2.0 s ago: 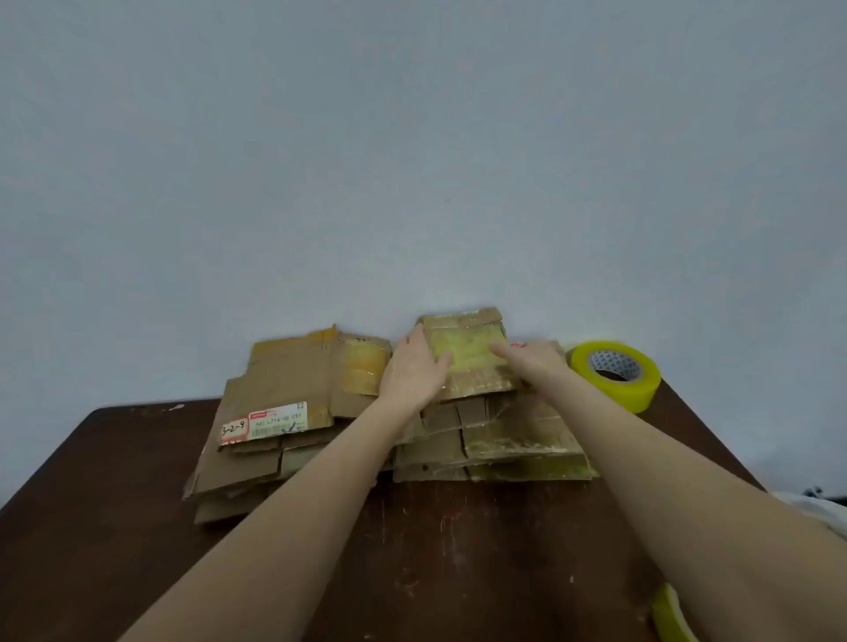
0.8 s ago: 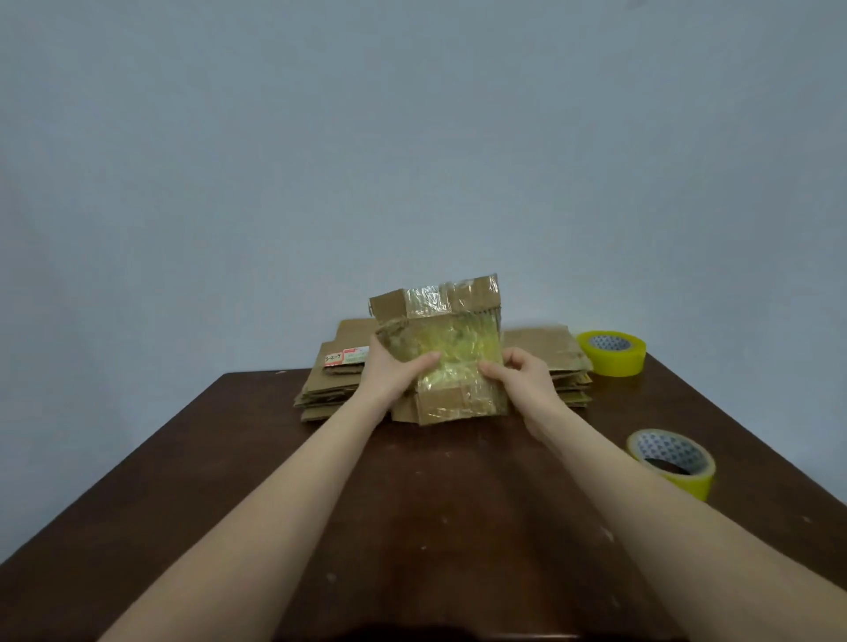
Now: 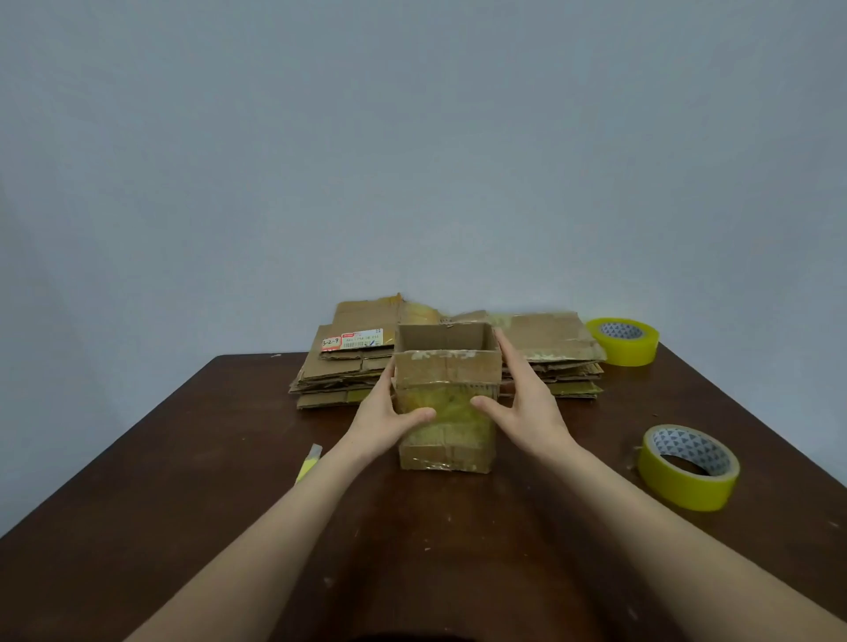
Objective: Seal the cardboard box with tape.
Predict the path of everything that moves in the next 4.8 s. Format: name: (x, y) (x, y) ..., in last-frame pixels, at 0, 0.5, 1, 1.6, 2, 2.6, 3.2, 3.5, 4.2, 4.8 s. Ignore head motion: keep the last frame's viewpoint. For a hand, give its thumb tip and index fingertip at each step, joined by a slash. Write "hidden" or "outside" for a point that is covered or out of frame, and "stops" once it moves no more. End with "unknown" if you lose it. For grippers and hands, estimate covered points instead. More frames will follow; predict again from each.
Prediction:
small cardboard box with yellowish tape: (447, 396) (442, 402) (442, 408) (442, 414) (445, 413) (507, 429) (478, 425) (441, 419) stops
thin roll of yellow tape: (688, 466) (688, 466) (688, 466) (688, 466) (688, 466) (688, 466) (580, 373) (473, 331) (448, 338) (454, 338)
left hand: (438, 412)/(407, 362) (426, 372)/(421, 353) (419, 365)/(426, 341) (442, 397)/(436, 340) (442, 398)/(440, 346) (499, 397)/(496, 350) (467, 407)/(471, 359) (428, 412)/(432, 356) (402, 322)/(405, 341) (374, 353)/(374, 369)
right hand: (470, 397)/(498, 325) (469, 382)/(461, 373) (465, 372)/(471, 324) (444, 395)/(447, 346) (447, 390)/(446, 355) (551, 416)/(580, 357) (589, 350)/(581, 337) (468, 281)/(455, 296) (451, 335)/(463, 309) (434, 310)/(451, 294)

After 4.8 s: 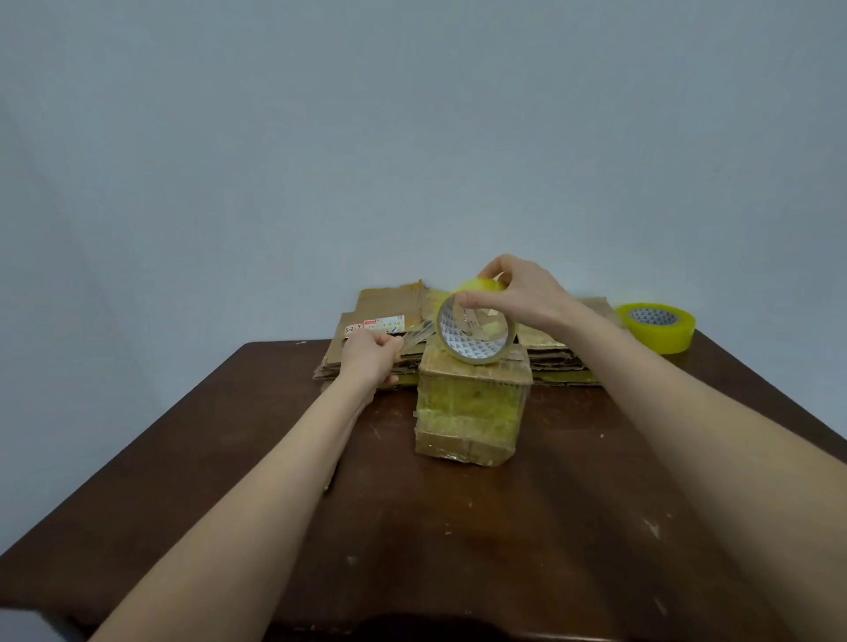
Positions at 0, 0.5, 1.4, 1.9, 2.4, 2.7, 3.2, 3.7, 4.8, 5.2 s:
small cardboard box with yellowish tape: (471, 404) (471, 404) (476, 409) (483, 409) (483, 407) (466, 403) (453, 401) (443, 404) (433, 400) (422, 394)
thin roll of yellow tape: (475, 323) (454, 328) (538, 332) (520, 325) (596, 374) (541, 392) (532, 393) (521, 419) (530, 429) (540, 423)
yellow utility knife: (340, 456) (340, 456) (340, 456) (340, 456) (340, 456) (340, 456) (340, 456) hidden (374, 345) (501, 344)
left hand: (395, 339)/(395, 355) (395, 358)/(389, 335) (451, 357)/(447, 336) (505, 390)/(485, 338) (497, 386)/(488, 338) (472, 386)/(467, 342) (478, 372)/(474, 334) (466, 381)/(456, 339) (362, 343)/(348, 346) (489, 348)/(475, 353)
right hand: (455, 294)/(472, 279) (430, 310)/(449, 290) (504, 308)/(509, 287) (516, 304)/(528, 290) (577, 345)/(581, 325) (532, 376)/(537, 345) (526, 373)/(530, 345) (500, 404)/(509, 366) (504, 390)/(517, 377) (519, 392)/(525, 367)

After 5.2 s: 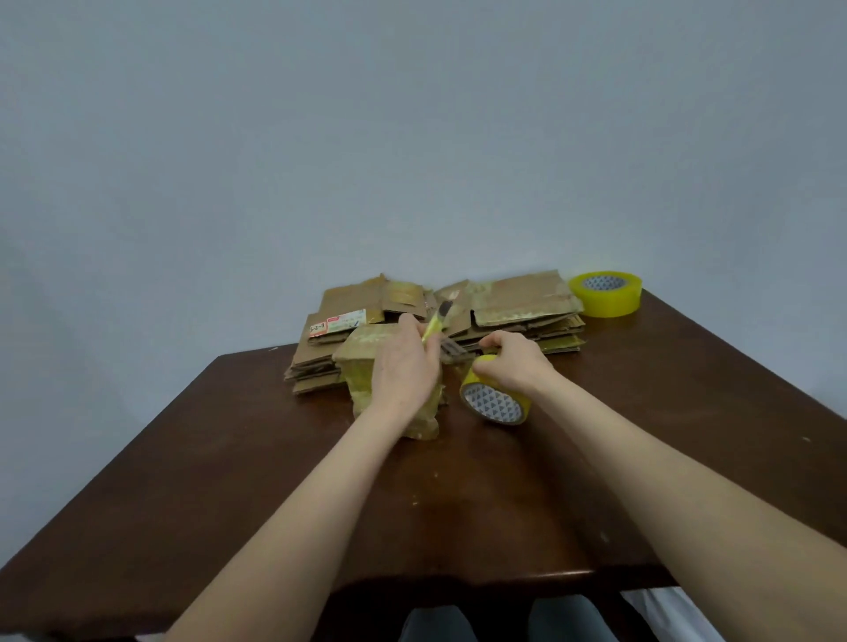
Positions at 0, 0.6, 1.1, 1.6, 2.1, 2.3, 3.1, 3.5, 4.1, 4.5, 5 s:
thin roll of yellow tape: (495, 392) (497, 384) (491, 383) (495, 380) (492, 384) (492, 383) (518, 384) (565, 362) (573, 360) (573, 358) (624, 392)
yellow utility knife: (438, 319) (426, 340) (435, 364) (438, 364) (443, 359) (447, 357) (464, 352) (476, 383) (492, 421) stops
left hand: (435, 326)/(424, 333) (427, 342)/(420, 350) (438, 360)/(421, 374) (436, 360)/(424, 367) (437, 355)/(427, 352) (439, 356)/(429, 358) (460, 362)/(442, 364) (521, 368)/(518, 363) (564, 327)/(562, 327) (547, 321)/(558, 320) (457, 297)/(478, 287)
right hand: (473, 366)/(479, 342) (473, 345)/(472, 350) (475, 344)/(473, 352) (484, 342)/(479, 352) (482, 347)/(479, 355) (482, 346)/(477, 355) (521, 336)/(513, 341) (573, 325)/(560, 321) (575, 328)/(568, 327) (579, 321)/(576, 314) (567, 367)/(565, 361)

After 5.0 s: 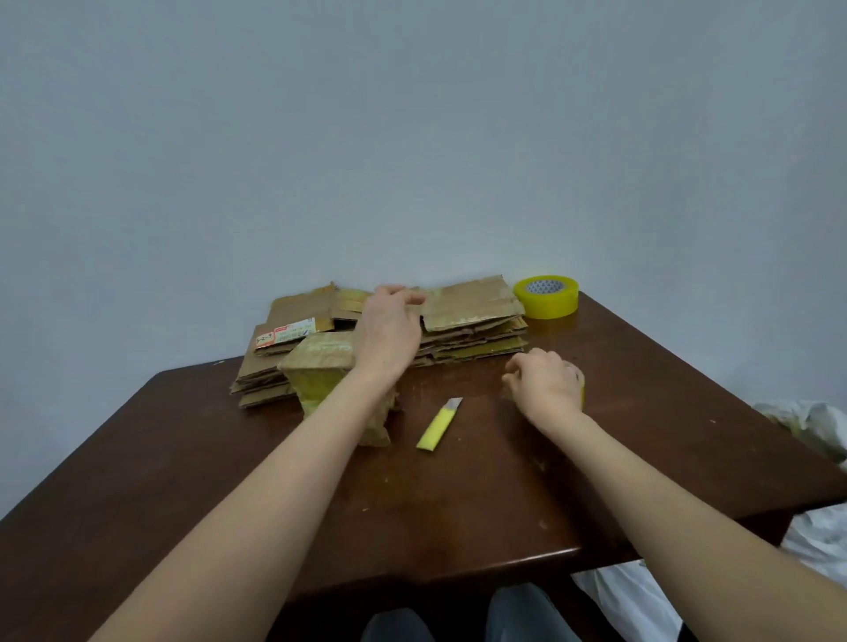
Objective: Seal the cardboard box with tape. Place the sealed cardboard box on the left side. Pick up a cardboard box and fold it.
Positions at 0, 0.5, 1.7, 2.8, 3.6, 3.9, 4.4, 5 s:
small cardboard box with yellowish tape: (331, 381) (339, 388) (153, 380) (170, 373) stops
cardboard box with white label and orange tape: (310, 314) (310, 314) (310, 314) (317, 310) (293, 332) (318, 367) (324, 380) (300, 367)
left hand: (400, 303)/(420, 293) (321, 338)/(314, 347) (116, 395)/(104, 373) (282, 314)/(262, 318) (260, 337)/(241, 321) (284, 382)/(258, 359) (309, 398)/(275, 347) (238, 339)/(255, 348)
right hand: (507, 366)/(506, 361) (343, 341)/(386, 318) (178, 371)/(181, 346) (365, 304)/(380, 302) (347, 356)/(354, 308) (339, 376)/(392, 311) (348, 397)/(391, 328) (365, 348)/(374, 329)

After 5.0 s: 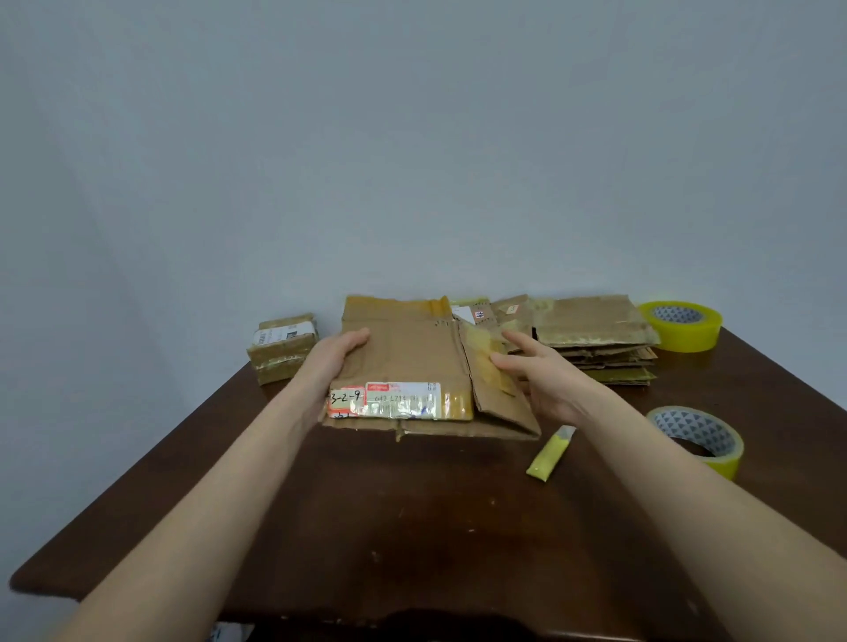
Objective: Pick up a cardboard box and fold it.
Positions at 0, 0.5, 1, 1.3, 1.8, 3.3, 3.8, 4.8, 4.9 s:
cardboard box with white label and orange tape: (421, 368) (436, 351) (445, 383) (456, 383) (445, 385) (451, 393) (452, 412) (459, 423) (459, 423)
left hand: (367, 330)/(380, 341) (383, 343)/(378, 337) (399, 359)/(369, 316) (401, 362)/(397, 329) (422, 367)/(412, 341) (426, 337)/(434, 332) (452, 369)/(441, 339) (467, 397)/(457, 354) (466, 399)/(457, 354)
right hand: (488, 359)/(494, 338) (519, 311)/(490, 344) (484, 383)/(508, 327) (485, 384)/(515, 326) (476, 382)/(490, 323) (459, 380)/(463, 334) (456, 385)/(465, 344) (459, 404)/(467, 362) (461, 405)/(467, 363)

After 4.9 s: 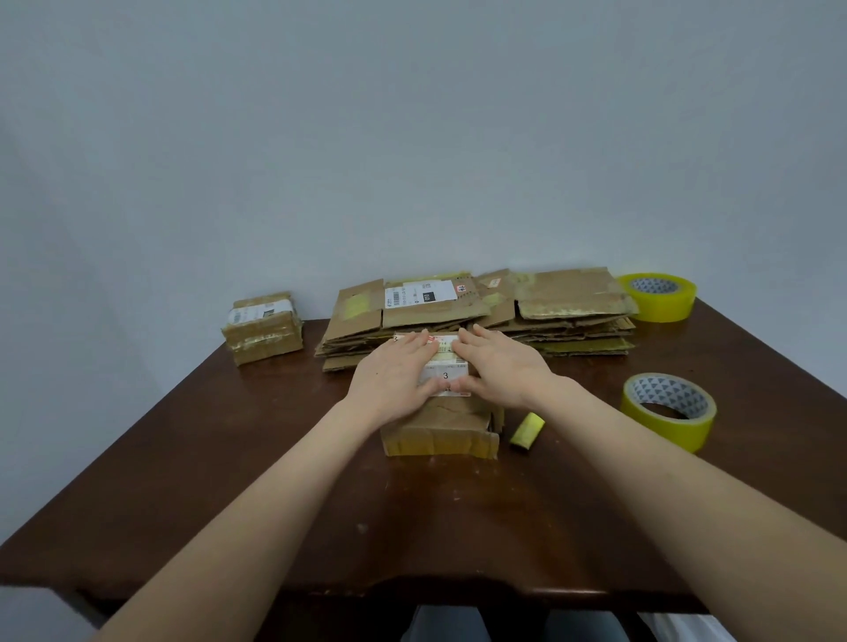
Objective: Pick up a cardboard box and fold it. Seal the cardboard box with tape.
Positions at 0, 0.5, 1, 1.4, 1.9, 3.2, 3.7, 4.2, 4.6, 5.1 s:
thin roll of yellow tape: (668, 409) (668, 409) (668, 409) (668, 409) (668, 409) (454, 316) (459, 318) (453, 324) (451, 319) (453, 316)
left hand: (450, 371)/(440, 328) (406, 400)/(365, 379) (461, 383)/(446, 327) (456, 381)/(450, 329) (460, 383)/(455, 326) (418, 300)/(419, 315) (387, 326)/(395, 331) (367, 359)/(373, 362) (370, 361)/(347, 351) (457, 371)/(435, 316)
right hand: (445, 378)/(450, 336) (446, 372)/(448, 331) (452, 382)/(448, 333) (453, 383)/(448, 332) (582, 361)/(583, 332) (421, 293)/(439, 288) (428, 302)/(442, 280) (410, 307)/(412, 285) (416, 304)/(439, 284) (459, 322)/(467, 301)

